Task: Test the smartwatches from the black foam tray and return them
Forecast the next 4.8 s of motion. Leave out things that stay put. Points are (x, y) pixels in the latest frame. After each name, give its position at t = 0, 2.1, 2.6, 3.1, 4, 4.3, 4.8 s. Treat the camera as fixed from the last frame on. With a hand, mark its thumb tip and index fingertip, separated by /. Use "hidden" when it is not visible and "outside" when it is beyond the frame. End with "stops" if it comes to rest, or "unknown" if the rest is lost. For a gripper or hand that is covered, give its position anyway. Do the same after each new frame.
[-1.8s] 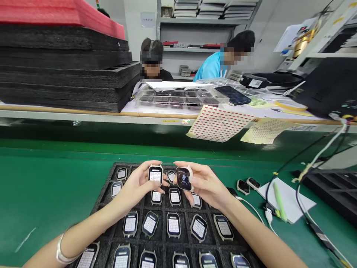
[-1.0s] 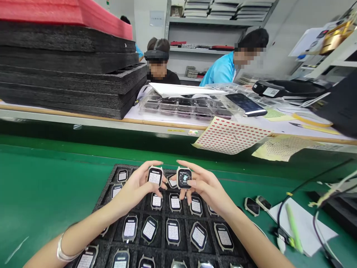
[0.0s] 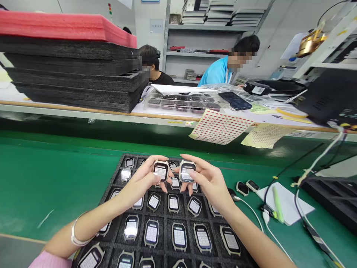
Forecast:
silver smartwatch: (161, 171) hidden hidden hidden (163, 164) (163, 165) (160, 163)

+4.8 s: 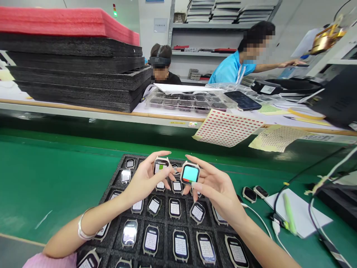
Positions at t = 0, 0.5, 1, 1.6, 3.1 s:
silver smartwatch: (145, 165) (145, 165) (145, 164) (146, 164) (162, 167)
silver smartwatch: (175, 169) (175, 169) (175, 169) (173, 168) (189, 166)
left hand: (172, 168)/(172, 152) (172, 179)/(166, 149) (163, 171)/(164, 162) (143, 169)/(147, 163) (167, 163)/(171, 157)
right hand: (191, 181)/(187, 155) (186, 179)/(185, 156) (192, 173)/(185, 162) (176, 173)/(172, 165) (191, 165)/(185, 154)

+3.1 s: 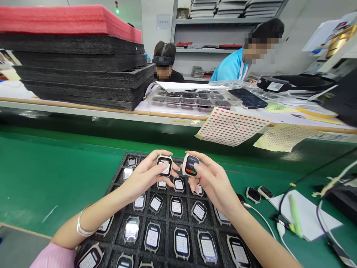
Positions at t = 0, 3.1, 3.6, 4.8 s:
silver smartwatch: (164, 166) (110, 172) (164, 170) (161, 166)
silver smartwatch: (191, 165) (190, 174) (193, 173) (189, 173)
left hand: (169, 162)/(173, 155) (134, 175)/(130, 140) (171, 174)/(174, 150) (172, 167)/(173, 150)
right hand: (192, 164)/(187, 152) (191, 181)/(188, 156) (192, 171)/(188, 158) (191, 182)/(187, 153)

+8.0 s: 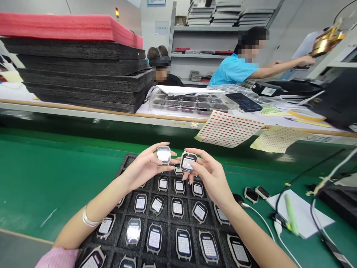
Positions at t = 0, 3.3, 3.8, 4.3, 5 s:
silver smartwatch: (189, 162) (185, 182) (192, 177) (186, 175) (182, 180)
silver smartwatch: (163, 155) (128, 179) (166, 172) (163, 167) (159, 165)
left hand: (164, 161)/(171, 144) (156, 177)/(145, 137) (172, 172)/(172, 147) (175, 173)/(169, 143) (169, 164)/(169, 145)
right hand: (189, 161)/(185, 151) (186, 188)/(183, 161) (188, 174)/(185, 162) (185, 182)/(183, 159) (184, 189)/(180, 162)

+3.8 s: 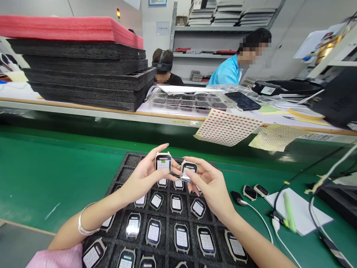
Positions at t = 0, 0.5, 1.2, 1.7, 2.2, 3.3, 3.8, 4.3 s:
silver smartwatch: (189, 171) (184, 170) (180, 175) (185, 175) (212, 169) (207, 172) hidden hidden
silver smartwatch: (163, 163) (160, 159) (157, 158) (158, 161) (131, 157) hidden hidden (132, 161)
silver smartwatch: hidden hidden hidden hidden (140, 177) (148, 160) (159, 148) (162, 159)
silver smartwatch: (162, 182) (162, 182) (162, 182) (162, 182) (162, 182) (170, 170) (181, 165) (191, 169)
left hand: (171, 166)/(170, 144) (173, 168)/(168, 140) (168, 159)/(168, 142) (171, 169)/(163, 141) (137, 162)/(136, 153) (150, 169)/(151, 153) (162, 156)/(165, 143) (168, 156)/(168, 151)
right hand: (186, 169)/(183, 158) (183, 177)/(181, 155) (182, 183)/(178, 157) (183, 185)/(182, 157) (210, 172)/(208, 164) (165, 180)/(164, 164) (180, 169)/(179, 155) (196, 162)/(189, 157)

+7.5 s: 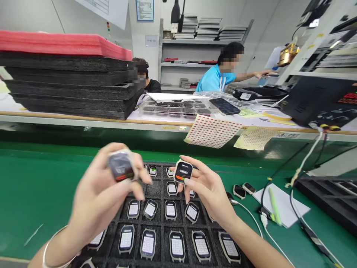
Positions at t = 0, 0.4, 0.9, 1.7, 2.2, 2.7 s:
silver smartwatch: (122, 166) (156, 172) (153, 169) (151, 170) (146, 171) (139, 183)
silver smartwatch: (184, 172) (185, 175) (180, 172) (180, 177) (170, 179) (155, 185)
left hand: (142, 173)/(137, 152) (164, 182)/(163, 162) (160, 172)/(161, 156) (159, 167)/(160, 158) (156, 177)/(154, 152) (142, 190)/(144, 173)
right hand: (185, 178)/(181, 156) (182, 172)/(179, 163) (179, 179)/(177, 156) (182, 179)/(176, 160) (169, 190)/(167, 161) (157, 192)/(153, 177)

